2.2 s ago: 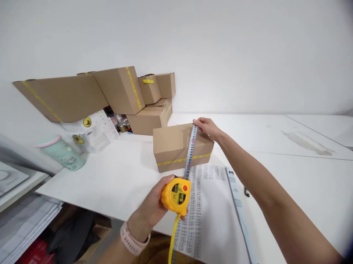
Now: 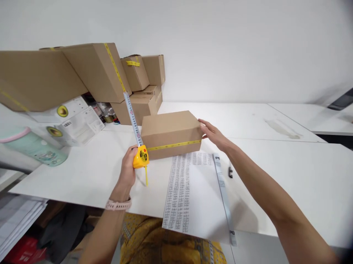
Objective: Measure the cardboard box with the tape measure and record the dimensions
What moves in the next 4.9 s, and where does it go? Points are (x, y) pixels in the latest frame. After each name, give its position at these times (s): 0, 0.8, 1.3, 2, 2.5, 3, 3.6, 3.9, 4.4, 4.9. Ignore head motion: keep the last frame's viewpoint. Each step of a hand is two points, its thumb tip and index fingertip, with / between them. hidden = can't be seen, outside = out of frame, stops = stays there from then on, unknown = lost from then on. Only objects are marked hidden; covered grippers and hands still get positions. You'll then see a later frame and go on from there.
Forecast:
yellow tape measure: (141, 157) (172, 186) (183, 204) (185, 203) (178, 227) (191, 242) (153, 164) (163, 147) (175, 135) (176, 132)
cardboard box with yellow tape stripe: (172, 134) (192, 133) (192, 133) (191, 134) (185, 153) (188, 151) (188, 151) (188, 151) (195, 139) (198, 136)
paper sheet with handwritten columns: (197, 195) (197, 195) (197, 195) (197, 195) (197, 195) (197, 195) (197, 195) (199, 201) (202, 193) (207, 196)
left hand: (137, 148)/(139, 148) (174, 174)/(177, 168) (187, 191)/(188, 188) (191, 192)/(191, 187) (180, 227)/(181, 204) (194, 259)/(192, 222) (167, 171)/(161, 152) (176, 163)/(179, 147) (186, 151)/(186, 137) (188, 144)/(184, 134)
right hand: (201, 123)/(198, 120) (218, 115)/(211, 116) (215, 117)/(207, 114) (205, 121)/(194, 113) (199, 161)/(202, 147) (253, 154)/(242, 141) (217, 200)/(211, 189) (199, 223)/(188, 201) (204, 227)/(189, 204) (214, 234)/(194, 213)

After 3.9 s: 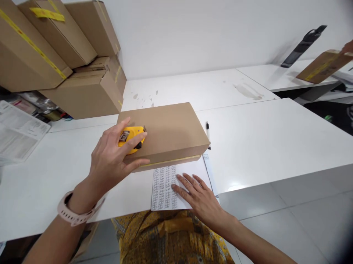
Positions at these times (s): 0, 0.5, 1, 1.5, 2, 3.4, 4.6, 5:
yellow tape measure: (132, 139) (146, 120) (146, 116) (150, 116) stops
cardboard box with yellow tape stripe: (163, 135) (167, 120) (170, 116) stops
paper sheet with handwritten columns: (182, 183) (184, 174) (189, 175) (187, 175) (188, 179) stops
black and clear pen: (208, 136) (208, 136) (208, 136) (208, 136) (208, 136) (201, 141) (202, 145) (201, 145)
left hand: (148, 154)/(146, 135) (159, 137)/(155, 120) (159, 128)/(153, 117) (161, 128)/(158, 115) (167, 140)/(167, 125) (189, 182)/(191, 164) stops
right hand: (186, 200)/(173, 185) (191, 202)/(173, 188) (200, 205)/(180, 195) (196, 207)/(178, 196) (208, 164)/(203, 157) (184, 140)/(186, 145) (182, 145)/(187, 149) (181, 145)/(186, 149)

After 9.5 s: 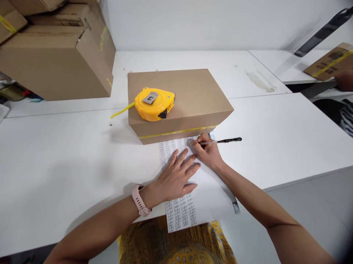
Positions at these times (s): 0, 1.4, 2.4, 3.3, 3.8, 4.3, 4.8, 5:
yellow tape measure: (154, 103) (157, 109) (79, 79) (103, 83) (105, 87) (103, 106) (177, 203) (182, 200)
black and clear pen: (218, 142) (218, 155) stops
left hand: (198, 185)/(199, 165) (176, 121)/(158, 93) (90, 88)/(39, 48) (114, 95)/(97, 78) (115, 96)/(103, 89) (114, 115)/(113, 114) (161, 248)/(178, 197) outside/(179, 200)
right hand: (193, 142)/(199, 146) (249, 134)/(241, 124) (240, 56)/(254, 68) (208, 89)/(209, 94) (208, 89)/(210, 97) (227, 54)/(227, 65) (175, 98)/(175, 106) (174, 95)/(170, 103)

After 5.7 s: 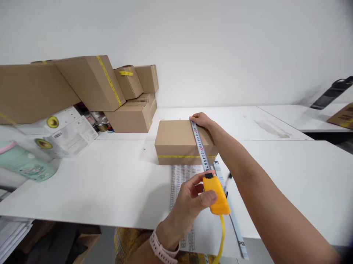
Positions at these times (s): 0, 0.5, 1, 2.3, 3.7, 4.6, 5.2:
yellow tape measure: (216, 195) (210, 196) (150, 165) (188, 203) (191, 168) (194, 167) (155, 190)
cardboard box with yellow tape stripe: (184, 142) (184, 142) (184, 142) (187, 130) (187, 131) (186, 131) (184, 147)
left hand: (218, 194)/(216, 175) (210, 190)/(211, 175) (150, 164)/(148, 154) (188, 216)/(192, 181) (195, 173)/(187, 153) (195, 170)/(193, 153) (150, 201)/(154, 169)

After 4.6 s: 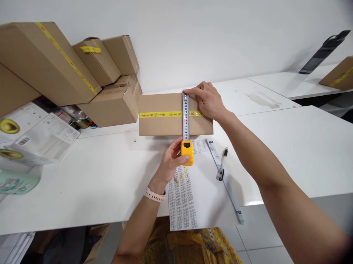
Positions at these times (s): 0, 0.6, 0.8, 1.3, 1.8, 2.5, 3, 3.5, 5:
yellow tape measure: (188, 153) (148, 186) (161, 207) (184, 219) (150, 142) (168, 115) (169, 110) stops
cardboard box with yellow tape stripe: (176, 115) (176, 132) (174, 135) (181, 122) stops
black and clear pen: (222, 164) (222, 164) (222, 164) (222, 164) (222, 164) (222, 164) (230, 152) (252, 158) (200, 135)
left hand: (189, 156)/(185, 138) (141, 202)/(144, 163) (161, 229)/(161, 182) (189, 239)/(177, 183) (164, 159)/(140, 125) (184, 130)/(175, 109) (203, 196)/(207, 170) (207, 199)/(209, 173) unknown
right hand: (192, 96)/(185, 92) (198, 128)/(186, 119) (202, 148)/(189, 138) (221, 175)/(209, 171) (216, 170)/(210, 167) (215, 169)/(213, 158) (232, 165)/(227, 154) (264, 172)/(264, 168) (200, 148)/(205, 152)

